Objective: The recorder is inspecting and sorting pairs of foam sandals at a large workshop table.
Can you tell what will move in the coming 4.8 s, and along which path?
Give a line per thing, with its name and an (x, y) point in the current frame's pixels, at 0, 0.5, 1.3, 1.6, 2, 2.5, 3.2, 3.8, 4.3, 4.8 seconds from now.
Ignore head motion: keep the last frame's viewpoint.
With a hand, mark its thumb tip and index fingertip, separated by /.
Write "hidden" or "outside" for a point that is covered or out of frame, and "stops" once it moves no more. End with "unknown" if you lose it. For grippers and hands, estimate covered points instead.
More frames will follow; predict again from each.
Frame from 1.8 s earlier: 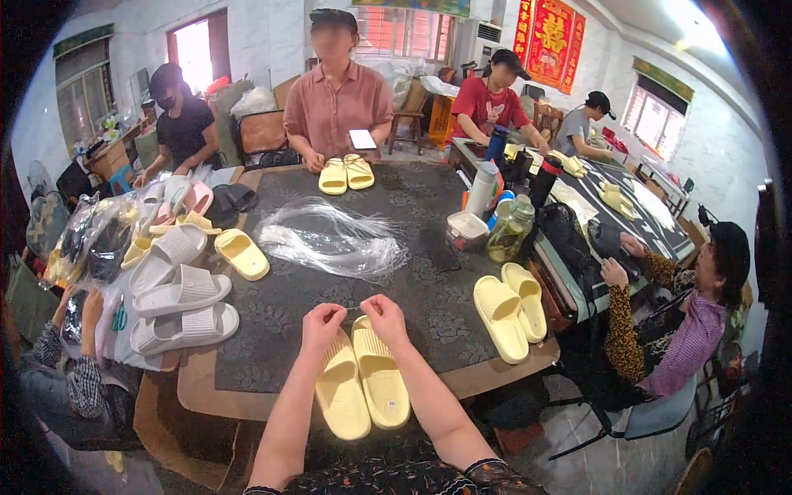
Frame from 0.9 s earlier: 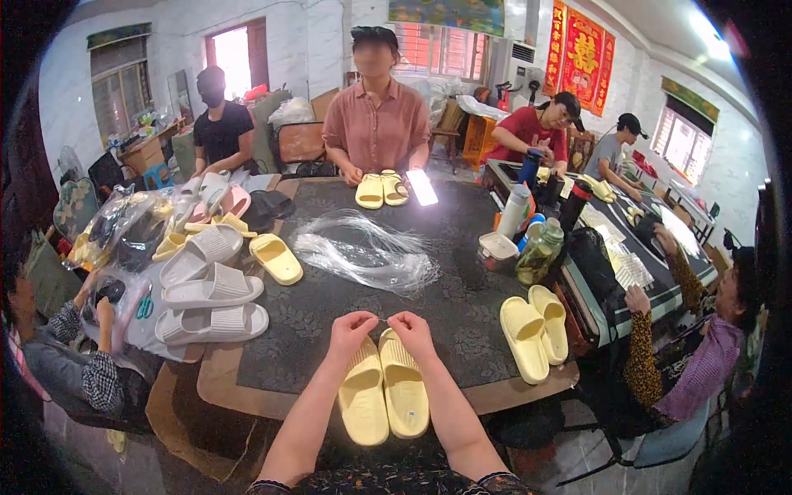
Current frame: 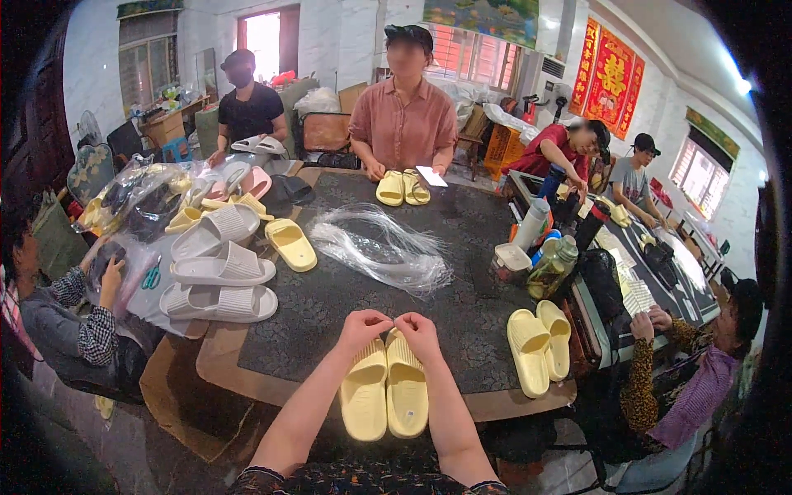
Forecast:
thin clear plastic tie: (394, 322) (391, 318) (393, 322) (394, 323) (393, 318) (391, 318) (392, 319) (391, 315) (383, 308) hidden
left hand: (388, 322)/(387, 319) (384, 318)/(383, 317) (386, 324)/(384, 323) (386, 320)/(384, 321) (385, 319)/(383, 319) (383, 316)/(381, 316) (383, 317)/(382, 316) (376, 310)/(375, 313) (375, 306)/(374, 308) (256, 249)/(243, 237)
right hand: (397, 320)/(398, 322) (400, 319)/(400, 321) (397, 322)/(398, 323) (398, 321)/(398, 323) (399, 320)/(400, 321) (399, 320)/(399, 322) (398, 320)/(399, 322) (415, 314)/(417, 314) (378, 379)/(398, 376) (383, 372)/(398, 376)

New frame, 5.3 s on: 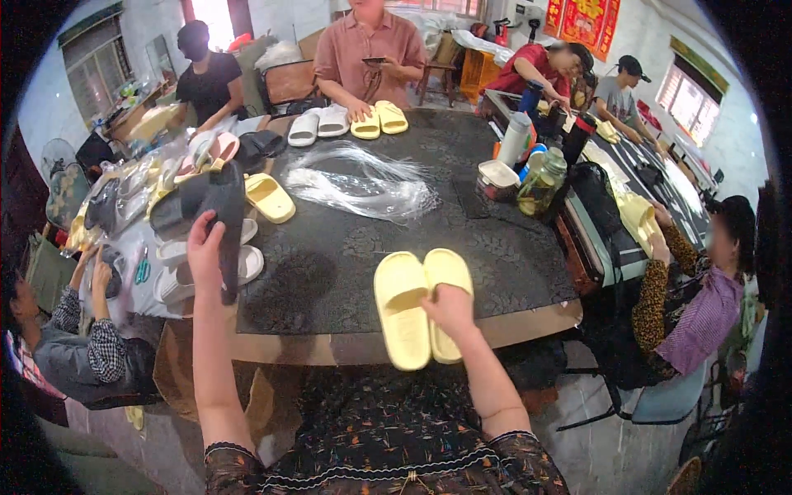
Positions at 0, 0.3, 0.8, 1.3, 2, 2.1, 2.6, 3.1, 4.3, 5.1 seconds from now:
yellow foam sandal, left foot: (402, 311) (487, 290) (514, 258) (518, 263) stops
yellow foam sandal, right foot: (449, 304) (520, 275) (543, 262) stops
black foam sandal with size sticker: (225, 228) (320, 286) (375, 323) (382, 318) (396, 319) stops
black foam sandal, left foot: (183, 204) (250, 253) (300, 284) (325, 308) (344, 329) stops
left hand: (223, 226)/(217, 212) (328, 304)/(323, 283) (367, 314)/(367, 287) (303, 301)/(301, 274) (367, 289)/(359, 270) (368, 279)/(357, 268) (348, 247)/(347, 250) (362, 254)/(361, 255) (366, 255)/(364, 252) (368, 258)/(366, 257)
right hand: (423, 300)/(438, 300) (504, 276)/(513, 274) (501, 264)/(531, 246) (393, 307)/(397, 268) (411, 304)/(406, 269) (411, 303)/(405, 269) (403, 296)/(406, 264) (375, 249)/(380, 247) stops

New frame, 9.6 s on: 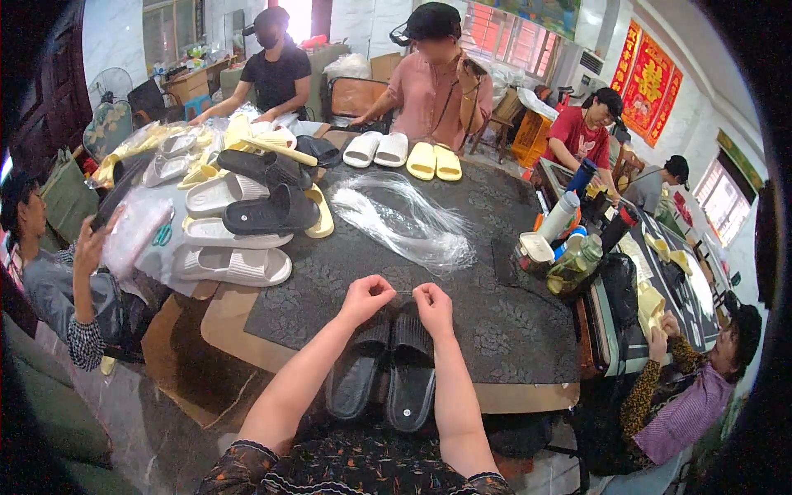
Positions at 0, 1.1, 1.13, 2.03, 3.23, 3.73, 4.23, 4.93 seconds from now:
black foam sandal with size sticker: (411, 369) (413, 365) (416, 364) (556, 343) stops
black foam sandal, left foot: (356, 363) (361, 355) (367, 354) (524, 339) stops
black foam sandal with size sticker: (271, 212) (283, 214) (290, 213) (399, 375) (414, 358) stops
black foam sandal, left foot: (264, 170) (254, 174) (263, 173) (371, 291) (367, 357) stops
left hand: (393, 293)/(388, 293) (295, 213)/(297, 207) (297, 212)/(299, 205) (388, 363)/(396, 330) (377, 303)/(375, 295) (403, 287)/(400, 286) (404, 285)/(401, 285) (407, 291)/(406, 290)
right hand: (414, 291)/(417, 294) (373, 355)/(399, 361) (381, 354)/(404, 360) (536, 340)/(560, 332) (431, 341)/(439, 314) (424, 329)/(436, 310) (411, 292)/(410, 289) (418, 289)/(418, 290)

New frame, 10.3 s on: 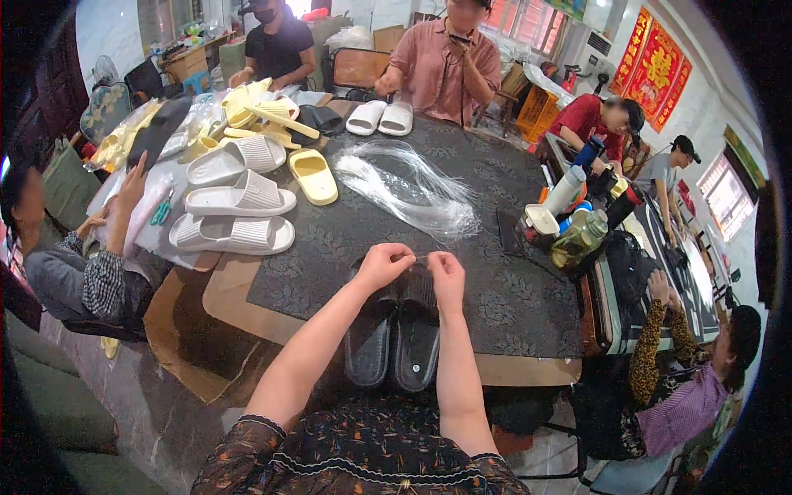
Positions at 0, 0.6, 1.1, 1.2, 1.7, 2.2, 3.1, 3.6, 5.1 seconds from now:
black foam sandal with size sticker: (417, 328) (417, 328) (417, 328) (417, 328) (417, 328) (417, 328) (434, 323) (559, 314) (555, 328)
black foam sandal, left foot: (370, 327) (370, 327) (370, 327) (370, 327) (370, 327) (370, 327) (387, 318) (524, 312) (526, 315)
black foam sandal with size sticker: hidden hidden (253, 158) (253, 158) (253, 158) (253, 158) (349, 205) (359, 346) (420, 327)
black foam sandal, left foot: hidden hidden (217, 147) (217, 147) (217, 147) (217, 147) (400, 159) (332, 294) (375, 317)
left hand: (413, 260)/(410, 258) (412, 261)/(411, 258) (413, 261)/(411, 258) (413, 261)/(411, 258) (413, 260)/(410, 258) (347, 191)/(343, 190) (312, 218)/(318, 206) (335, 242)/(335, 239) (399, 308)/(397, 275)
right hand: (428, 257)/(427, 258) (423, 259)/(422, 260) (427, 257)/(425, 257) (425, 258)/(424, 259) (434, 256)/(433, 256) (437, 264)/(448, 255) (407, 310)/(423, 316) (538, 307)/(552, 313) (431, 325)/(426, 318)

